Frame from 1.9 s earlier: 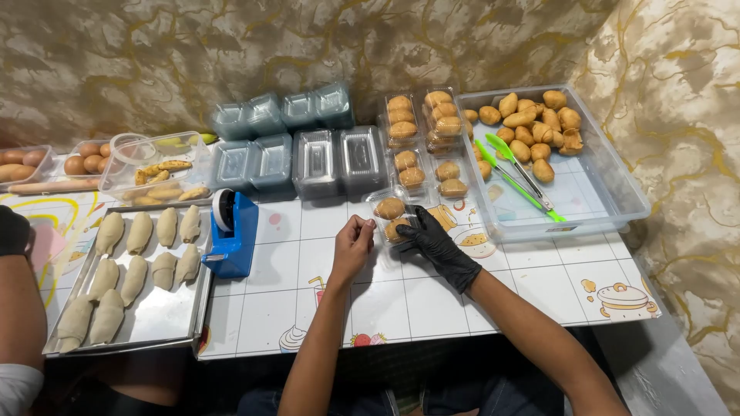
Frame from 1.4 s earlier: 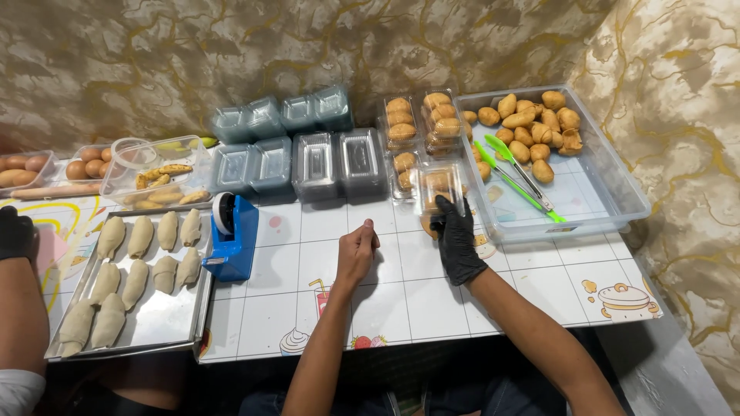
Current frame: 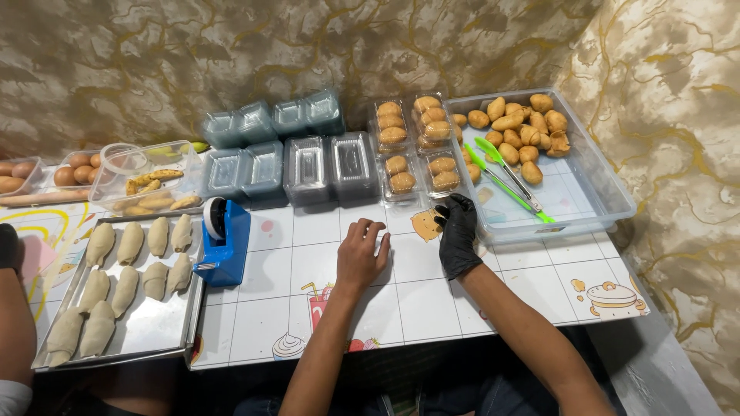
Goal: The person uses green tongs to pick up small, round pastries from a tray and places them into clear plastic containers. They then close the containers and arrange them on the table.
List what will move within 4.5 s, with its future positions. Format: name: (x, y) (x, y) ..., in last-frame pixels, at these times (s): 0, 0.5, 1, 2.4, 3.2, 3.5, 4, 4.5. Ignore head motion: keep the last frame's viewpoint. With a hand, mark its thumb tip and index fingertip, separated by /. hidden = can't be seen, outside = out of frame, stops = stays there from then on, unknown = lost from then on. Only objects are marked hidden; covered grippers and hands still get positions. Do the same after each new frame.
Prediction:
left hand: (386, 234)/(382, 229) (399, 194)/(404, 191) (404, 205)/(403, 196) (397, 207)/(400, 201) (415, 219)/(416, 208) (416, 220)/(415, 210) (408, 217)/(405, 203) (390, 212)/(396, 198)
right hand: (445, 196)/(451, 198) (447, 198)/(451, 201) (445, 195)/(452, 199) (441, 191)/(447, 197) (431, 216)/(437, 226) (434, 222)/(440, 231) (419, 218)/(426, 227) (406, 223)/(414, 227)

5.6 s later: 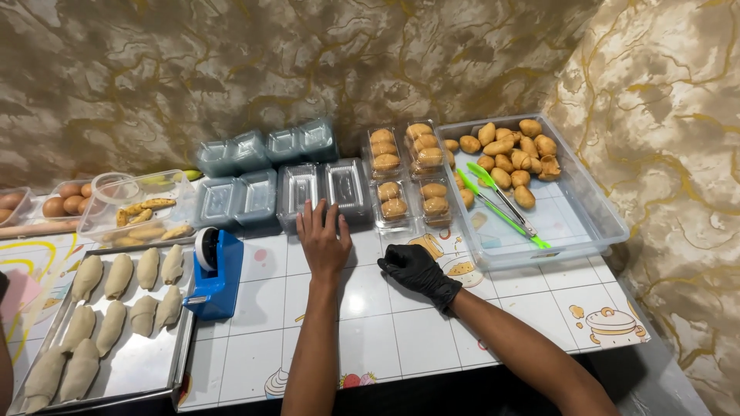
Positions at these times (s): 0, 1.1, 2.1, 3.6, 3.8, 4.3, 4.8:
left hand: (341, 218)/(336, 206) (269, 234)/(263, 202) (264, 216)/(262, 204) (271, 213)/(262, 201) (268, 213)/(262, 202) (264, 212)/(263, 204) (262, 213)/(256, 202)

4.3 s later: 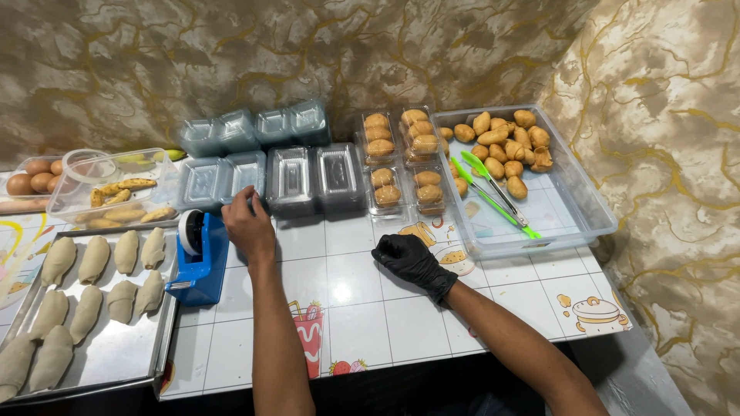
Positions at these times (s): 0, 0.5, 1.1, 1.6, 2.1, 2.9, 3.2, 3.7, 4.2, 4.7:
clear plastic clamshell container: (223, 179) (222, 179) (224, 177) (224, 177) (241, 171) (402, 169) (403, 166) (403, 170) stops
left hand: (253, 197)/(252, 189) (252, 199)/(245, 186) (242, 205)/(241, 192) (241, 206)/(242, 198) (256, 193)/(261, 195) (391, 220)/(395, 222) (385, 219)/(387, 221) (380, 215)/(371, 200) (380, 213)/(378, 219) (408, 233)/(404, 230)
right hand: (377, 254)/(383, 254) (376, 255)/(382, 254) (377, 255)/(381, 253) (376, 256)/(381, 254) (376, 255)/(381, 253) (422, 204)/(421, 200) (420, 205)/(423, 195) (420, 209)/(423, 200) stops

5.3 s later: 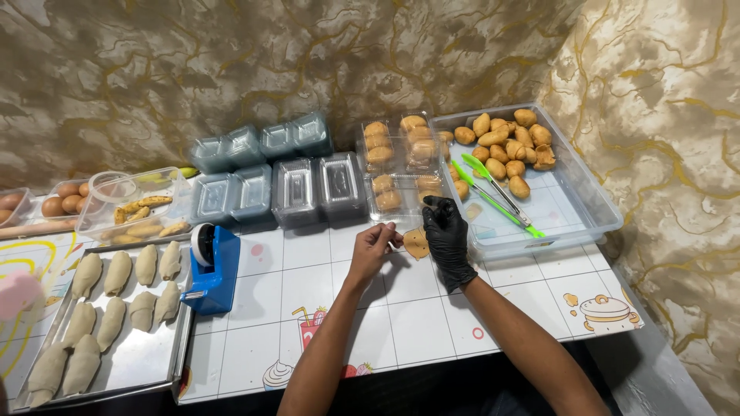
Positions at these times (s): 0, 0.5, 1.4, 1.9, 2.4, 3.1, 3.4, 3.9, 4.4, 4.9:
clear plastic clamshell container: (405, 176) (391, 191) (369, 202) (363, 197) (361, 194) (365, 197) (364, 197) (365, 198) (369, 201) (392, 215)
green tongs: (497, 196) (497, 196) (490, 193) (499, 196) (547, 181) (577, 197) (570, 195) (573, 195) (558, 191) (554, 193)
left hand: (393, 224)/(401, 239) (357, 212)/(368, 193) (339, 207)/(362, 209) (334, 207)/(357, 205) (334, 208)/(356, 207) (337, 209)/(358, 211) (338, 209)/(359, 212) (339, 209)/(358, 212) (341, 209)/(361, 209) (367, 215)/(384, 214)
right hand: (424, 209)/(426, 200) (410, 220)/(410, 211) (492, 213)/(497, 200) (500, 207)/(504, 195) (541, 189)/(558, 182) (568, 202)/(582, 196) (564, 200)/(572, 196) (563, 197)/(577, 201) (542, 195)/(555, 180) (535, 176)/(544, 205)

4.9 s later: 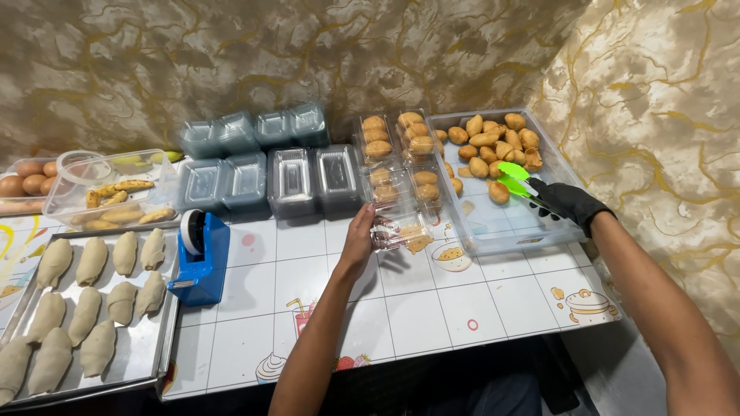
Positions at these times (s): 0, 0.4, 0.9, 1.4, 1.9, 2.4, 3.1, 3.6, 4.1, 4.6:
clear plastic clamshell container: (393, 208) (392, 200) (405, 213) (414, 218) (414, 216) (416, 214) stops
green tongs: (543, 193) (548, 195) (507, 228) (483, 243) (491, 240) (515, 208) (555, 195) (561, 125) (538, 125) (540, 147)
round golden pastry: (496, 170) (499, 167) (432, 207) (411, 238) stops
left hand: (369, 206)/(384, 206) (369, 203)/(385, 203) (381, 215)/(393, 201) (395, 218)/(411, 207) (393, 217)/(411, 206) (393, 215)/(410, 205) (380, 208)/(393, 208) (380, 209)/(395, 205) (385, 207)/(402, 203) (383, 210)/(403, 204)
right hand: (527, 177)/(532, 205) (537, 180)/(542, 209) (501, 230)/(507, 231) (471, 252)/(471, 230) (473, 248)/(488, 245) (503, 214)/(519, 219) (540, 192)/(552, 201) (542, 141)/(545, 136) (524, 137)/(523, 135) (511, 145)/(522, 137)

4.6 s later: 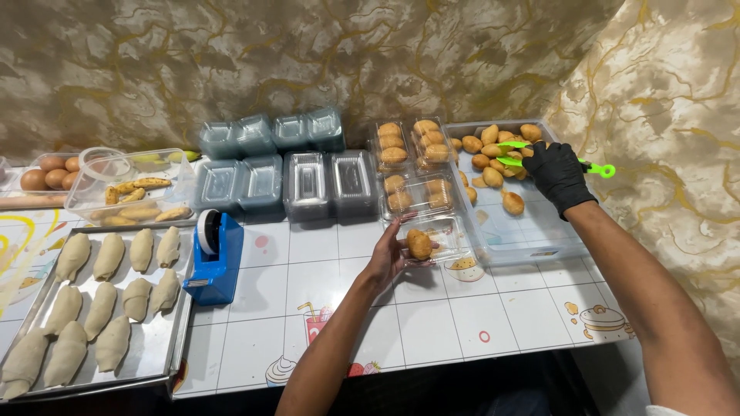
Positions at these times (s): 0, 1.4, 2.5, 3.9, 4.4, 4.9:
clear plastic clamshell container: (428, 218) (438, 228) (437, 231) (446, 243) (427, 240) (394, 256)
green tongs: (553, 161) (522, 301) (545, 310) (566, 212) stops
round golden pastry: (419, 244) (440, 252) (437, 251) (439, 258) (416, 244) (382, 252)
round golden pastry: (495, 150) (455, 242) (458, 246) (464, 254) (441, 240) (405, 263)
left hand: (395, 218)/(414, 213) (423, 238)/(439, 228) (422, 239)/(439, 232) (417, 239)/(435, 229) (408, 238)/(413, 221) (381, 240)/(386, 234)
right hand: (523, 157)/(535, 150) (509, 284)/(512, 294) (527, 286)/(526, 301) (552, 217)/(554, 201) (511, 211)/(516, 200) (408, 239)/(403, 235)

